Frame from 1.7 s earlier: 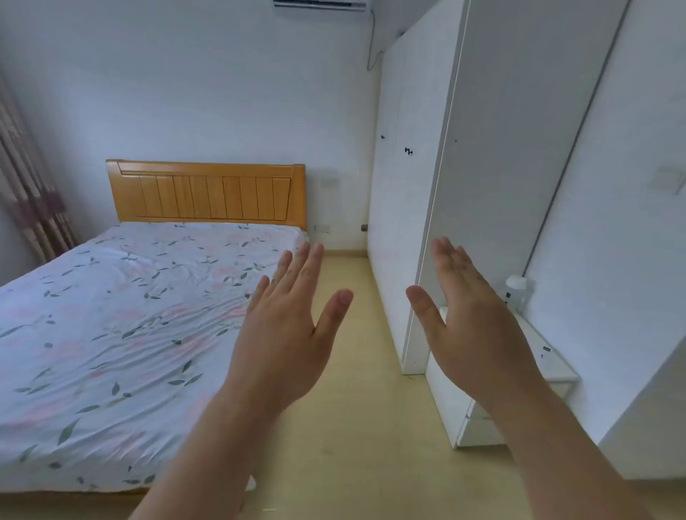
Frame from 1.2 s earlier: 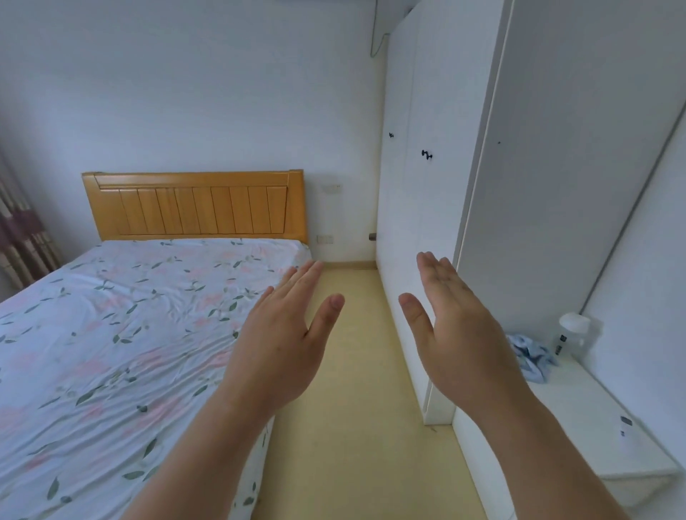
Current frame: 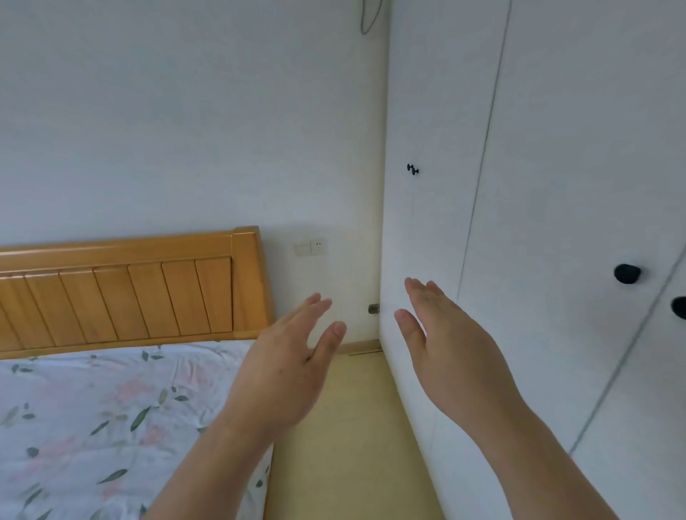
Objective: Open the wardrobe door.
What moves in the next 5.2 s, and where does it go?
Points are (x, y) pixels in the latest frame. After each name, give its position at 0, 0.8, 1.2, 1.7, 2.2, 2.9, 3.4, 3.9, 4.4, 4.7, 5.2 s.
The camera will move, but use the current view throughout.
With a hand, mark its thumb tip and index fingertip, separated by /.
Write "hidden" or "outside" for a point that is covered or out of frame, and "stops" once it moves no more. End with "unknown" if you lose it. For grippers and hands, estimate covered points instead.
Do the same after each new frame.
white wardrobe door with black knob: (398, 188) (398, 188) (398, 188) (398, 188) (402, 170) (360, 173) (347, 167) (355, 260) stops
white wardrobe door with black knob: (445, 209) (445, 209) (445, 209) (445, 209) (445, 209) (445, 209) (445, 209) (445, 209) (449, 186) (432, 190) (388, 203)
left hand: (344, 320)/(333, 290) (351, 182)/(356, 184) (385, 169)/(391, 168) (402, 167)/(407, 160) (383, 170)/(392, 165) (326, 170)/(330, 163) (304, 168)/(307, 160) (345, 167)/(345, 163) (389, 174)/(399, 174) (392, 177)/(391, 171) (360, 182)/(357, 189)
right hand: (406, 309)/(408, 272) (372, 180)/(385, 172) (395, 163)/(406, 163) (399, 171)/(409, 170) (387, 169)/(390, 175) (324, 160)/(324, 161) (309, 154)/(307, 162) (357, 160)/(353, 161) (404, 167)/(414, 165) (404, 165)/(406, 171) (350, 176)/(353, 176)

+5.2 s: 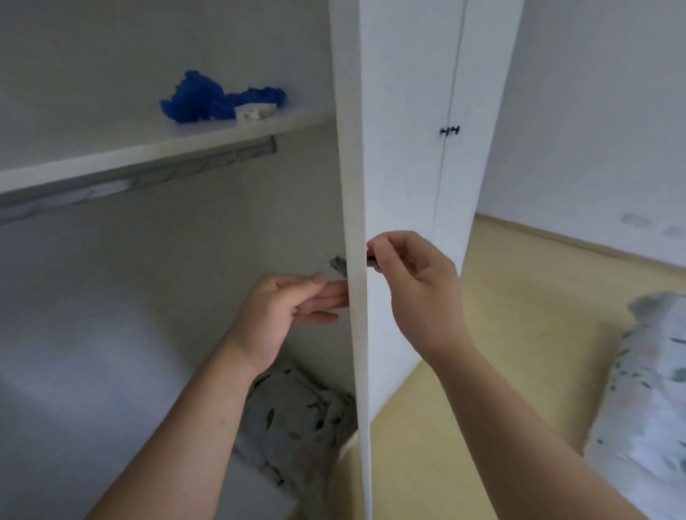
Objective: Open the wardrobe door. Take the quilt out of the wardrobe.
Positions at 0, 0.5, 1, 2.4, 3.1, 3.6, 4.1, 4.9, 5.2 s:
white wardrobe door with black knob: (354, 247) (440, 224) (393, 378) stops
floral pillow-like quilt: (295, 429) (295, 429) (295, 429) (298, 418) (276, 441) (324, 519) outside outside outside
left hand: (321, 279)/(348, 286) (460, 261)/(479, 258) (348, 319)/(359, 320) (321, 472)/(319, 473) (269, 507)/(228, 469) outside outside outside outside
right hand: (383, 245)/(369, 249) (535, 266)/(524, 250) (402, 324)/(404, 323) (336, 422)/(335, 426) (273, 421)/(276, 429) (284, 459)/(287, 469) outside outside outside

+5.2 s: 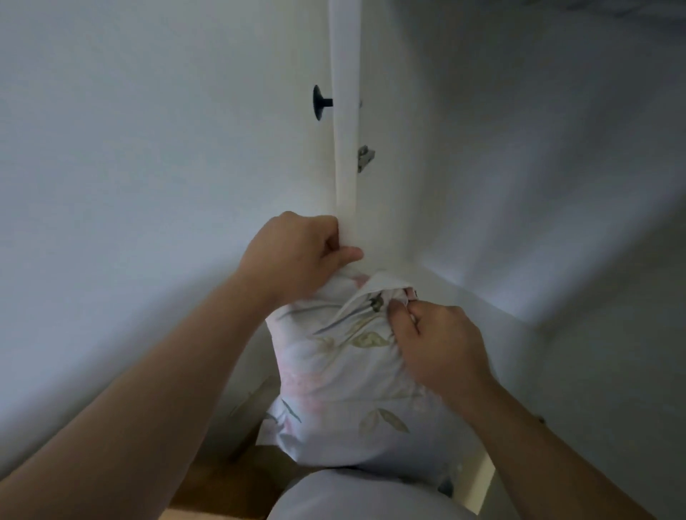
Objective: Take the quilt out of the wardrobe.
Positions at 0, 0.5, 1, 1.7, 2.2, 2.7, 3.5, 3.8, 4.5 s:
white wardrobe door with black knob: (345, 118) (440, 104) (464, 80) (523, 78) stops
white wardrobe door with black knob: (608, 436) (608, 436) (608, 436) (608, 436) outside outside outside outside outside
floral pillow-like quilt: (359, 375) (477, 387) (497, 334) (486, 418) outside outside (500, 353) (514, 357) outside
left hand: (360, 247)/(329, 251) (543, 210)/(501, 218) (564, 180)/(524, 187) outside outside outside (599, 264)/(683, 252) (599, 245)/(678, 233) (556, 378)/(653, 417)
right hand: (396, 297)/(407, 332) (541, 301)/(527, 330) (559, 261)/(547, 288) (628, 399)/(586, 430) outside outside (614, 324)/(585, 370) (630, 326)/(602, 372) outside

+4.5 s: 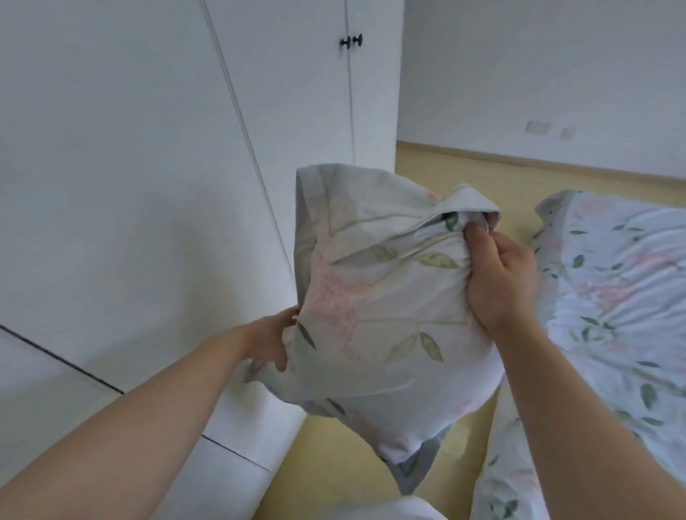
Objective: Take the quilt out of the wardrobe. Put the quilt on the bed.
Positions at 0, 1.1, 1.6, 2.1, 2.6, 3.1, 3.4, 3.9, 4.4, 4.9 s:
floral pillow-like quilt: (386, 311) (591, 349) outside outside outside outside outside outside outside outside
left hand: (283, 368)/(305, 310) (619, 294)/(630, 276) outside outside outside outside outside outside outside outside
right hand: (476, 225)/(482, 268) outside outside unknown

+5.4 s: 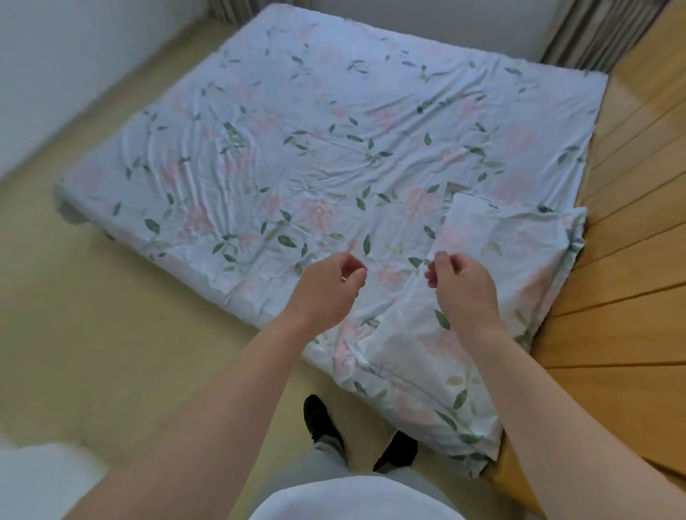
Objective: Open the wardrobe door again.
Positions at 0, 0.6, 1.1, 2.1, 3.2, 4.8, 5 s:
left hand: (362, 269)/(365, 274) outside outside unknown
right hand: (442, 249)/(428, 271) (19, 206)/(39, 244) outside unknown

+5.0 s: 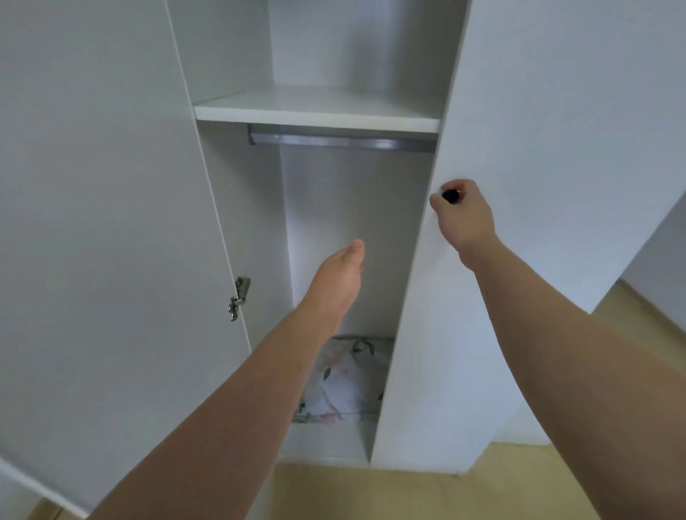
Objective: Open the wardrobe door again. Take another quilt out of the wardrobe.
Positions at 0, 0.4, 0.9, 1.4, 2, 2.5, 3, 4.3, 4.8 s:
white wardrobe door with black knob: (547, 214) (549, 235) (671, 330) outside outside stops
floral pillow-like quilt: (347, 380) (347, 380) (347, 380) (347, 380) (347, 380) (347, 380) (366, 359) (417, 406) (418, 431)
left hand: (362, 238)/(363, 255) (437, 234)/(449, 243) (655, 333)/(670, 355) outside (447, 364)/(453, 377) (360, 387)/(352, 393) (339, 388)/(317, 388) (363, 420)/(370, 436) (347, 456)/(336, 467)
right hand: (436, 196)/(442, 188) (490, 222)/(484, 236) outside outside (495, 392)/(494, 401) (389, 384)/(387, 390) (369, 389)/(366, 394) (409, 405)/(406, 423) (387, 431)/(403, 417)

